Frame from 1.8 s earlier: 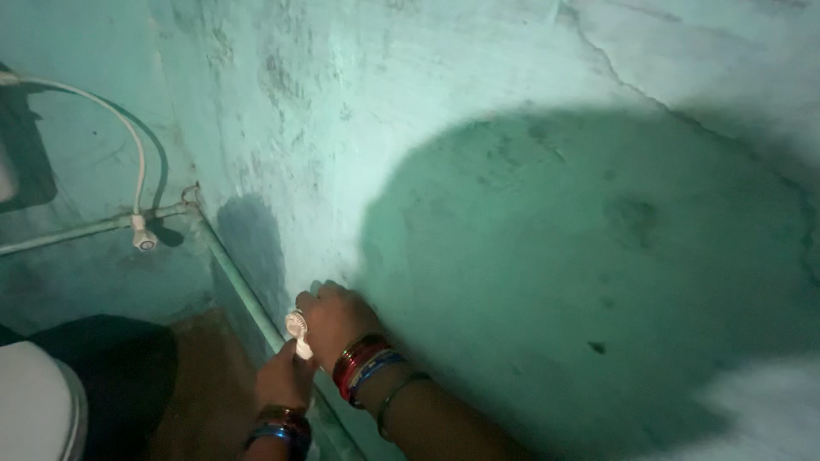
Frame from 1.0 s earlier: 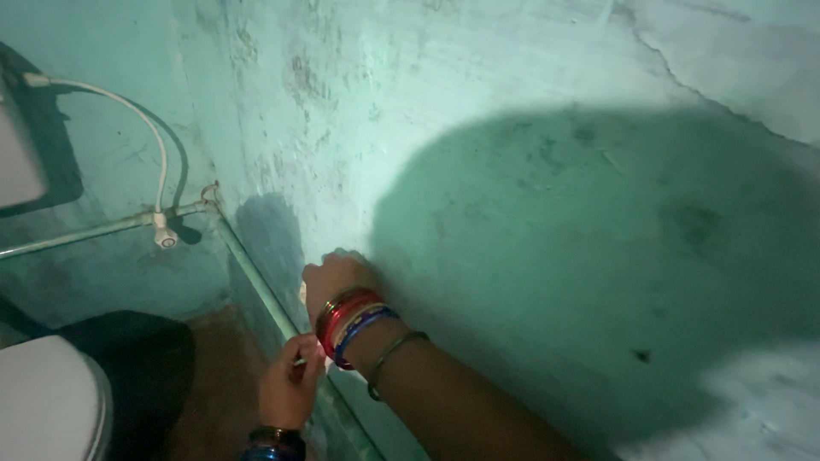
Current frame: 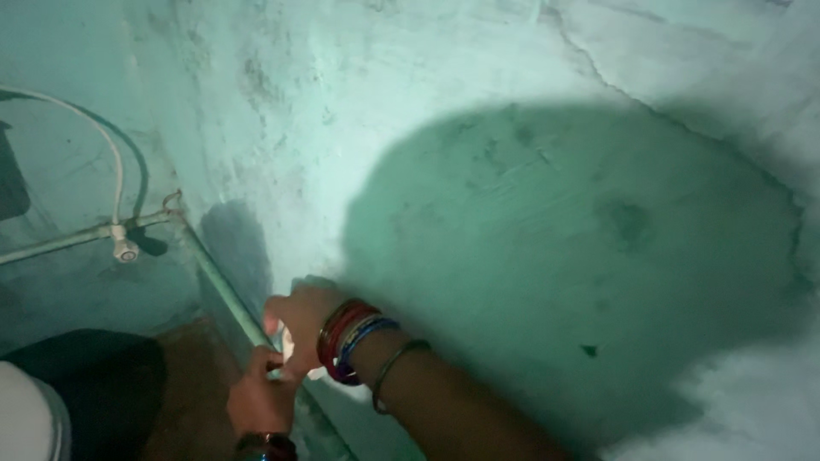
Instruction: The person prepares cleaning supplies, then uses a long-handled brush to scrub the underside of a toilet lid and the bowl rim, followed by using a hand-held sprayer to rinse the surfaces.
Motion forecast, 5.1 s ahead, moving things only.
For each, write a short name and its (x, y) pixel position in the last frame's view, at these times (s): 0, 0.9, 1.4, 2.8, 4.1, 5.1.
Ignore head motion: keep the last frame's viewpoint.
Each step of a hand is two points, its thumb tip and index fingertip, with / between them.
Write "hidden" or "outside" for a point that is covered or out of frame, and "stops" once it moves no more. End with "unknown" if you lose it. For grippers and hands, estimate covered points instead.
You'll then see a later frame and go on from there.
white hand-held sprayer: (287, 342) (300, 340) (301, 346) (264, 348) hidden (256, 372)
left hand: (298, 365)/(278, 360) (301, 372)/(287, 356) (305, 361)/(294, 350) (304, 360)/(269, 328) (218, 374)/(186, 347) outside
right hand: (291, 381)/(282, 335) (307, 328)/(280, 318) (278, 341)/(294, 305) (275, 373)/(277, 308) (215, 352)/(219, 310) outside

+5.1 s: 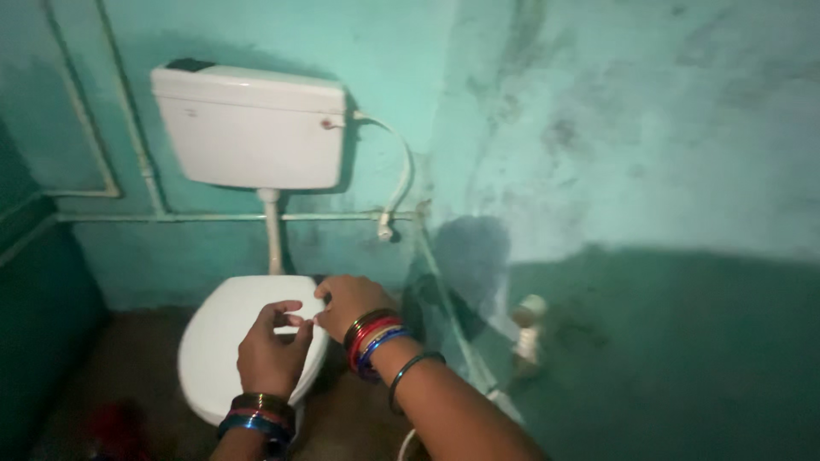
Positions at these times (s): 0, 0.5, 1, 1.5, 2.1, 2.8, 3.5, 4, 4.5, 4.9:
blue toilet cleaner bottle: hidden (128, 457) (128, 457) (128, 457) (128, 457) (128, 457) (128, 457) (128, 457) outside outside
left hand: (308, 322)/(295, 307) (217, 325)/(203, 315) (84, 332)/(92, 327) (38, 373)/(31, 370) outside outside outside outside outside outside
right hand: (321, 319)/(321, 297) (220, 322)/(224, 306) (165, 317)/(160, 302) (95, 349)/(92, 329) (112, 380)/(110, 365) (130, 439)/(120, 432) outside (149, 450)/(140, 421) outside outside

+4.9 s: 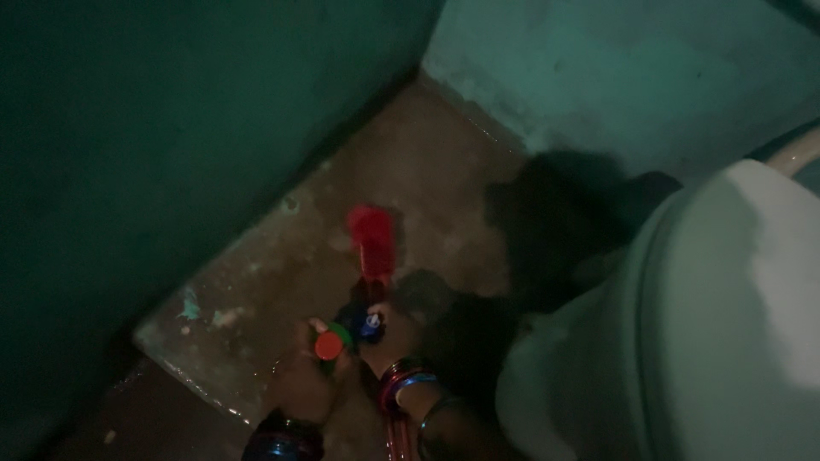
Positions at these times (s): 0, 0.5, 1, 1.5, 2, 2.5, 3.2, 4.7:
green bottle with red cap: (332, 346) (334, 348) (303, 363) (361, 370) (373, 421) outside hidden hidden
blue toilet cleaner bottle: (363, 323) (370, 312) (362, 310) (372, 275) (385, 248) (610, 189) hidden hidden
left hand: (347, 355)/(321, 328) (357, 354)/(327, 321) (328, 370)/(280, 375) (391, 345)/(373, 277) (408, 325)/(397, 272) (476, 289)/(505, 219) unknown
right hand: (363, 338)/(371, 313) (366, 330)/(375, 312) (368, 315)/(379, 282) (369, 280)/(380, 218) (409, 269)/(398, 212) (522, 279)/(509, 231) unknown

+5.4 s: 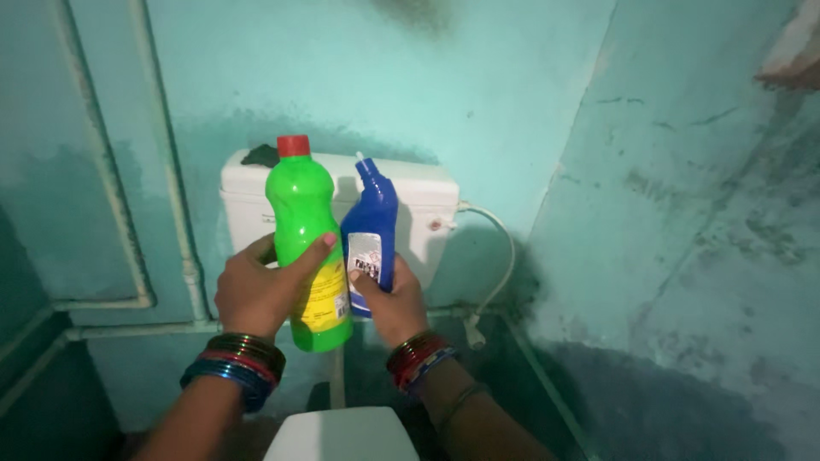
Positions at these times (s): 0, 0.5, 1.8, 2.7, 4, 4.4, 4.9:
green bottle with red cap: (309, 246) (315, 226) (390, 115) (359, 113) (352, 112) (350, 117) (351, 102)
blue toilet cleaner bottle: (370, 239) (372, 237) (402, 137) (374, 133) (377, 133) (379, 136) (378, 128)
left hand: (331, 244)/(293, 245) (339, 236)/(303, 225) (394, 127)/(357, 119) (363, 153)/(321, 118) (351, 159)/(317, 134) (350, 163)/(311, 142) (349, 173)/(290, 142)
right hand: (355, 275)/(361, 256) (359, 263)/(362, 250) (398, 165)/(402, 154) (374, 161)/(382, 145) (376, 166)/(384, 157) (377, 168)/(387, 161) (364, 169)/(402, 151)

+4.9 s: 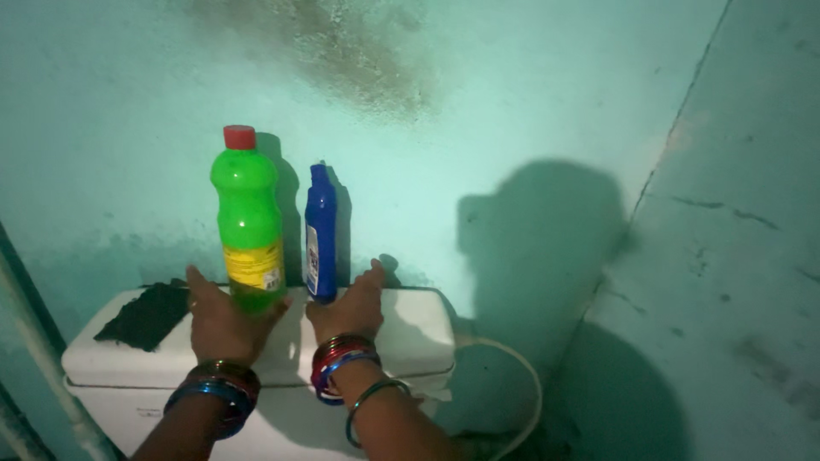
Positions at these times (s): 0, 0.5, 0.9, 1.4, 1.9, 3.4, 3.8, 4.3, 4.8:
left hand: (286, 301)/(187, 264) (272, 316)/(249, 297) (233, 382)/(215, 355) outside/(172, 444) outside outside outside outside outside
right hand: (305, 300)/(371, 264) (293, 328)/(314, 307) (258, 393)/(265, 367) outside/(215, 458) outside outside outside outside outside

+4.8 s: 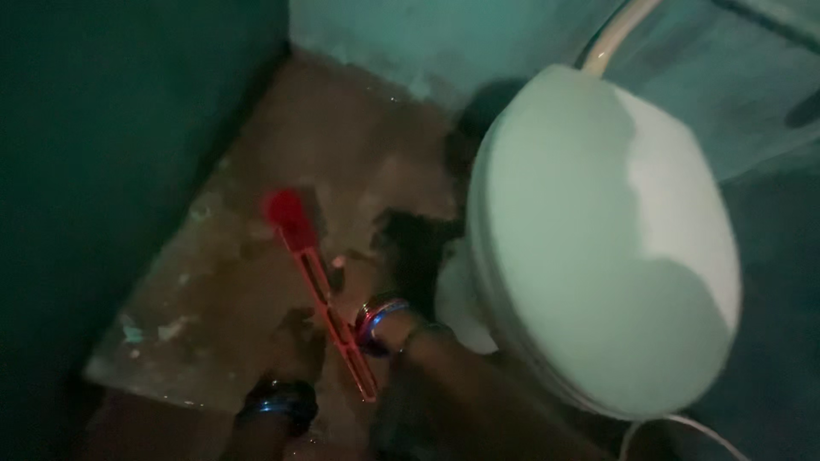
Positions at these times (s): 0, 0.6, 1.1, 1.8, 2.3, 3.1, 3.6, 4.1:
red long-handled toilet brush: (320, 292) (324, 272) (320, 285) (327, 272) (319, 251) (245, 3) hidden hidden
left hand: (318, 333)/(306, 315) (360, 330)/(351, 322) (357, 321)/(349, 317) (338, 318)/(336, 316) (313, 288)/(320, 286) (280, 203)/(242, 153) (146, 214)/(135, 176) unknown
right hand: (336, 291)/(347, 268) (335, 320)/(340, 308) (338, 315)/(342, 307) (342, 320)/(345, 316) (326, 291)/(322, 277) (295, 191)/(323, 203) (414, 108)/(462, 140) unknown

